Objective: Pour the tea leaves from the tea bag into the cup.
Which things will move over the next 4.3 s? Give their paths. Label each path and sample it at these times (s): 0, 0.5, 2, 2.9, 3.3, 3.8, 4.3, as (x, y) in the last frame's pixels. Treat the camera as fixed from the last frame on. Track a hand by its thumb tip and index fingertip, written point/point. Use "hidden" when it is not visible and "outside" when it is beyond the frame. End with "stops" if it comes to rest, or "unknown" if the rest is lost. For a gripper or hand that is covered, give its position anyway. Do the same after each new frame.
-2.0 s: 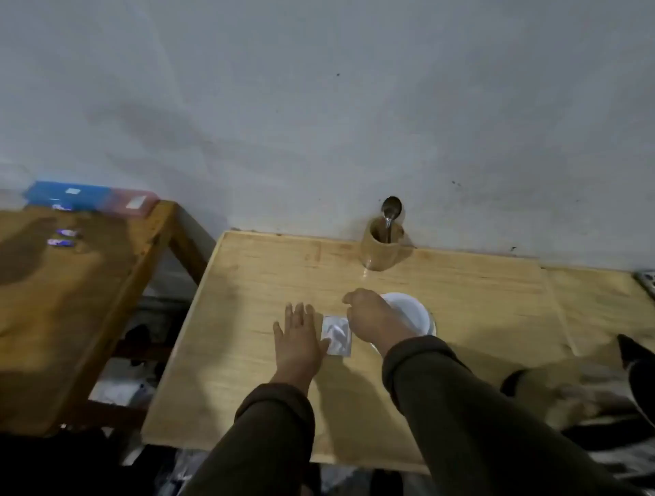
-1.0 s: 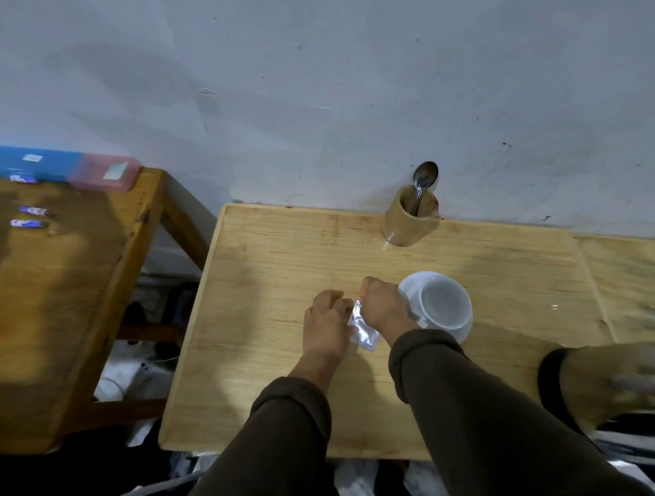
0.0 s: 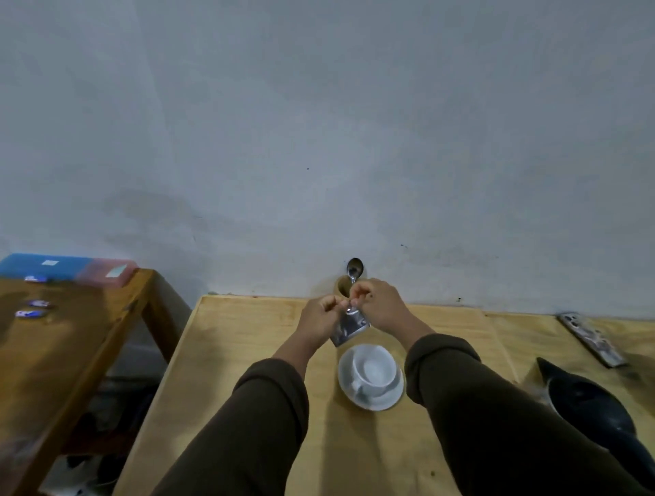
silver foil tea sachet: (349, 325) (378, 324) (375, 333) (357, 337) (370, 362) (380, 351) (379, 350)
left hand: (345, 302)/(351, 310) (368, 308)/(381, 310) (375, 308)/(387, 314) (355, 317)/(356, 328) (373, 344)/(360, 354) (368, 318)/(366, 343) (376, 324)/(373, 347)
right hand: (356, 302)/(351, 303) (388, 297)/(378, 300) (390, 309)/(384, 310) (378, 332)/(378, 337) (382, 376)/(380, 358) (391, 353)/(387, 353) (391, 349)/(391, 356)

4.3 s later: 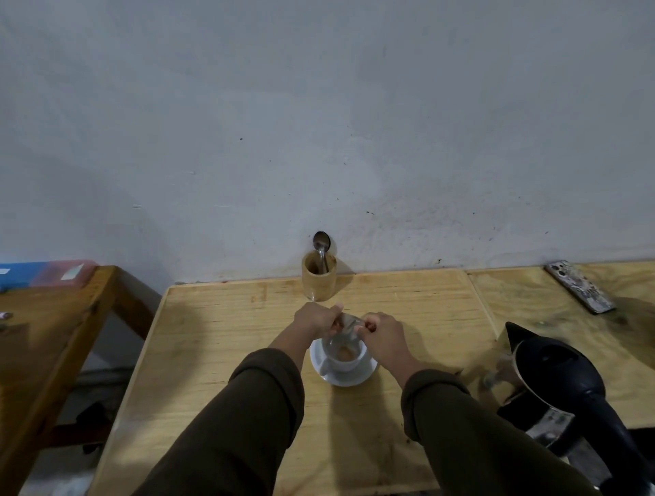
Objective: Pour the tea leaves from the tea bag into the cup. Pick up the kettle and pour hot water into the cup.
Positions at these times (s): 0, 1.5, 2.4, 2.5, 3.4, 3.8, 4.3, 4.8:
silver foil tea sachet: (346, 328) (339, 318) (289, 363) (288, 361) (284, 365) stops
steel electric kettle with black handle: (548, 397) (548, 397) (548, 397) (548, 397) (548, 397) (526, 409) (508, 397) (440, 365)
left hand: (341, 302)/(341, 326) (330, 314)/(331, 313) (275, 374)/(283, 381) (276, 373)/(280, 381) (376, 454)/(358, 420) (378, 445)/(360, 425) (370, 431)/(352, 416) (328, 366)/(322, 380)
right hand: (358, 327)/(359, 333) (345, 303)/(350, 299) (292, 373)/(294, 365) (293, 366)/(291, 364) (528, 416)/(521, 400) (593, 468)/(627, 427) (588, 443)/(592, 433) (490, 341)/(474, 314)

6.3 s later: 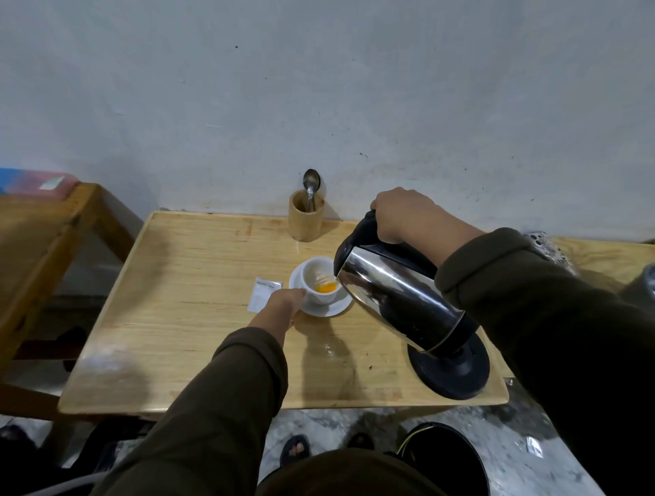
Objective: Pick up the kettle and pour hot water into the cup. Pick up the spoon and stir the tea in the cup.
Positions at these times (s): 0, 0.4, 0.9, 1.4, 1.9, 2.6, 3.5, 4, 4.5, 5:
steel electric kettle with black handle: (401, 291) (403, 292) (400, 293) (401, 294) (396, 293) (440, 294) (469, 333) (469, 334) (499, 326) (499, 326)
left hand: (307, 288)/(300, 297) (307, 288)/(296, 297) (306, 286)/(295, 297) (306, 287)/(295, 299) (305, 286)/(293, 300) (336, 335)/(325, 329) (362, 378)/(348, 349) (363, 372)/(347, 349) (340, 363)/(338, 360) (274, 306)/(275, 300)
right hand: (387, 223)/(379, 217) (386, 224)/(379, 218) (384, 223)/(377, 217) (384, 223)/(378, 216) (399, 232)/(390, 226) (506, 300)/(505, 279) (536, 386)/(548, 358) (533, 384)/(564, 358) (431, 337)/(426, 317) (320, 302)/(317, 299)

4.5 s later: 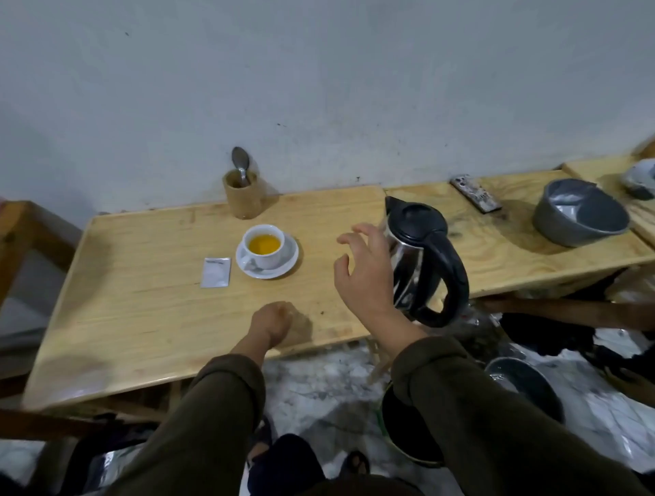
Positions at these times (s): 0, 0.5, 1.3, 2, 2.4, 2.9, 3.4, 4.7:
metal spoon: (243, 169) (243, 169) (242, 170) (244, 171) (257, 136) (258, 231) (266, 242) (267, 233)
left hand: (289, 311)/(289, 311) (220, 274)/(223, 271) (236, 246)/(243, 244) (234, 244)/(241, 242) (242, 243)/(242, 252) (239, 247)/(239, 264) (247, 252)/(244, 261) (248, 252)/(243, 260)
right hand: (345, 255)/(341, 242) (258, 258)/(256, 257) (240, 169)/(246, 175) (238, 172)/(246, 174) (246, 137)/(248, 141) (258, 227)/(249, 222) (260, 244)/(260, 246) (267, 225)/(266, 232)

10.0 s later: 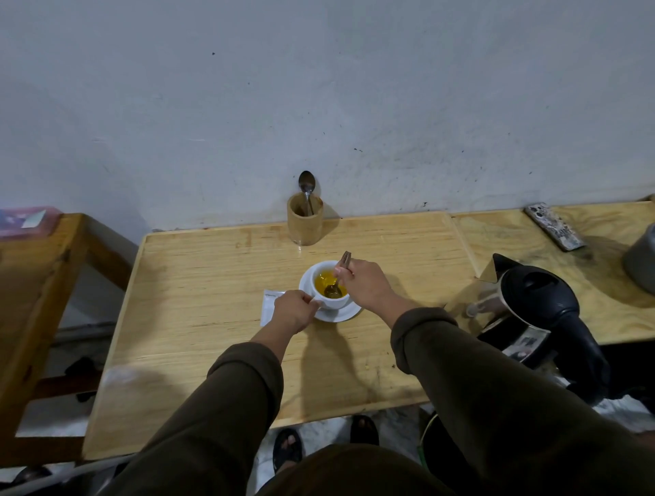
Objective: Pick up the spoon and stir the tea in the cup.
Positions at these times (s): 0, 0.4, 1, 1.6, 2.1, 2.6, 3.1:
metal spoon: (340, 274) (334, 275) (331, 276) (349, 304) (365, 315) (388, 312) (388, 312)
left hand: (322, 299)/(317, 308) (321, 297)/(312, 305) (320, 297)/(312, 304) (318, 298)/(313, 305) (326, 310)/(311, 300) (331, 313)/(317, 302) (331, 315)/(307, 294)
right hand: (338, 267)/(338, 276) (337, 272)/(333, 274) (332, 277)/(328, 278) (346, 309)/(342, 311) (362, 333)/(368, 324) (389, 329)/(388, 322) (387, 319)/(382, 317)

